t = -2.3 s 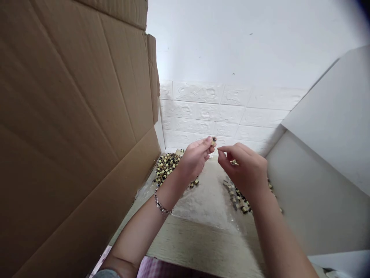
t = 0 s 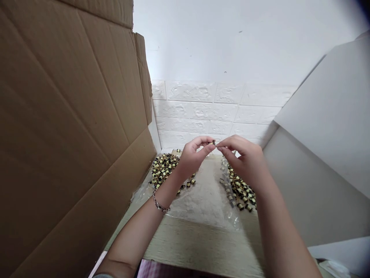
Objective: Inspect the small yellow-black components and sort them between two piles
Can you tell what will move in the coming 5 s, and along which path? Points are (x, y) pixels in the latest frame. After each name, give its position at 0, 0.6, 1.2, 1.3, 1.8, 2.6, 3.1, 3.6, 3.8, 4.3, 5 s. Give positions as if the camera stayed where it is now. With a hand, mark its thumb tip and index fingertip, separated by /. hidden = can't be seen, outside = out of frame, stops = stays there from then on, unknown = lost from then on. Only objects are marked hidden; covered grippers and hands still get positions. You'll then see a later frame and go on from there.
left hand: (215, 144)/(216, 142) (214, 149)/(214, 141) (212, 148)/(214, 142) (212, 149)/(213, 141) (211, 147)/(209, 141) (217, 149)/(215, 145) (213, 143)/(214, 152) (211, 142)/(213, 150) (213, 143)/(214, 152) (215, 145)/(213, 140) (215, 149)/(212, 143)

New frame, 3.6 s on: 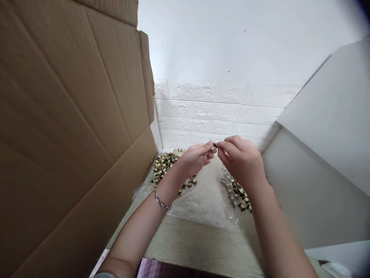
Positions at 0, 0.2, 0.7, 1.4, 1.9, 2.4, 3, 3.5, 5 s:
left hand: (214, 142)/(215, 150) (216, 143)/(216, 152) (218, 145)/(216, 140) (217, 149)/(214, 143) (221, 150)/(217, 146) (216, 142)/(219, 151) (216, 142)/(218, 151) (219, 142)/(222, 152) (212, 140)/(216, 148)

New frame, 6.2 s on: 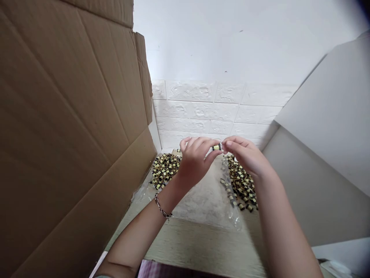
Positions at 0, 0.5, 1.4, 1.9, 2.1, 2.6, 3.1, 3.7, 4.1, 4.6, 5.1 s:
small yellow-black component: (216, 148) (216, 147) (220, 150) (220, 149) (219, 148) (221, 155) (216, 153) (215, 146) (216, 145) (221, 148) (220, 152)
left hand: (222, 152)/(219, 145) (222, 151)/(218, 145) (225, 155)/(224, 148) (226, 157)/(221, 148) (225, 155)/(222, 148) (227, 161)/(225, 155) (222, 158)/(217, 155) (220, 150)/(217, 146) (221, 150)/(218, 144) (222, 148)/(225, 148) (216, 146)/(222, 154)
right hand: (226, 142)/(223, 145) (226, 142)/(226, 147) (229, 140)/(227, 153) (227, 139)/(229, 154) (227, 139)/(230, 153) (224, 144)/(231, 157) (218, 147)/(222, 157) (224, 140)/(229, 156) (224, 141)/(228, 156) (224, 142)/(231, 156) (226, 142)/(225, 156)

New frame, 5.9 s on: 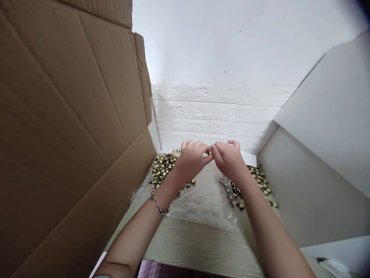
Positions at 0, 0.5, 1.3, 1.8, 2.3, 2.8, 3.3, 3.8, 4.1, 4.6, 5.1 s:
small yellow-black component: (209, 152) (210, 149) (216, 146) (217, 148) (218, 148) (218, 149) (215, 144) (216, 146) (215, 145) (213, 144) (205, 136)
left hand: (215, 153)/(211, 156) (212, 150)/(210, 150) (222, 151)/(220, 145) (223, 154)/(222, 146) (222, 151)/(221, 146) (214, 144)/(224, 150) (210, 140)/(219, 146) (213, 142)/(220, 146) (213, 141)/(219, 148) (209, 139)/(214, 148) (203, 134)/(206, 137)
right hand: (213, 147)/(215, 157) (214, 147)/(217, 155) (226, 141)/(231, 158) (227, 142)/(231, 160) (225, 143)/(230, 159) (225, 144)/(228, 160) (221, 143)/(220, 142) (223, 146)/(218, 146) (222, 145)/(215, 146) (221, 145)/(216, 145) (220, 142)/(217, 140)

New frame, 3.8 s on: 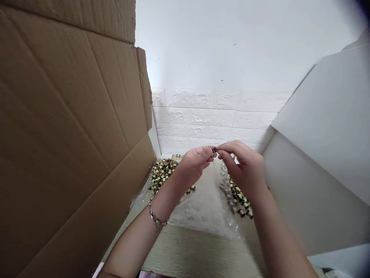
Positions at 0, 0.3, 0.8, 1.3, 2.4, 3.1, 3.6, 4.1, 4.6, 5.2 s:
small yellow-black component: (214, 152) (213, 152) (212, 150) (204, 143) (210, 149) (213, 151) (215, 152) stops
left hand: (211, 148)/(219, 153) (212, 148)/(218, 154) (208, 145)/(213, 154) (202, 141)/(205, 143) (215, 153)/(210, 148) (218, 155)/(215, 150) (211, 148)/(218, 153) (214, 150)/(218, 156) (215, 151)/(219, 158) (213, 149)/(217, 159)
right hand: (221, 152)/(216, 152) (221, 151)/(214, 152) (220, 151)/(214, 151) (218, 149)/(215, 147) (222, 145)/(221, 152) (223, 147)/(223, 158) (222, 153)/(218, 153) (222, 154)/(217, 154) (222, 157)/(218, 157) (225, 155)/(219, 157)

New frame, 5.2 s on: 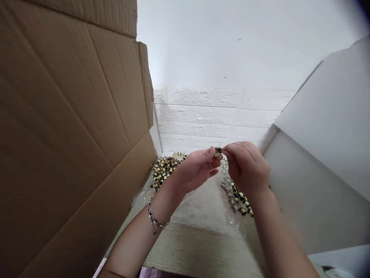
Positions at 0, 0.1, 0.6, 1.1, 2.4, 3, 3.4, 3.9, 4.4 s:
small yellow-black component: (218, 152) (214, 149) (212, 146) (215, 148) (216, 155) (219, 149) (216, 151) (215, 150) (214, 148)
left hand: (216, 147)/(220, 157) (210, 143)/(217, 152) (216, 149)/(214, 144) (219, 151)/(217, 147) (215, 149)/(216, 158) (217, 150)/(213, 141) (225, 160)/(213, 146) (220, 154)/(215, 147) (218, 151)/(214, 145)
right hand: (228, 154)/(222, 155) (228, 152)/(222, 154) (224, 143)/(227, 159) (225, 143)/(224, 153) (219, 147)/(222, 158) (226, 140)/(226, 154) (222, 142)/(225, 155) stops

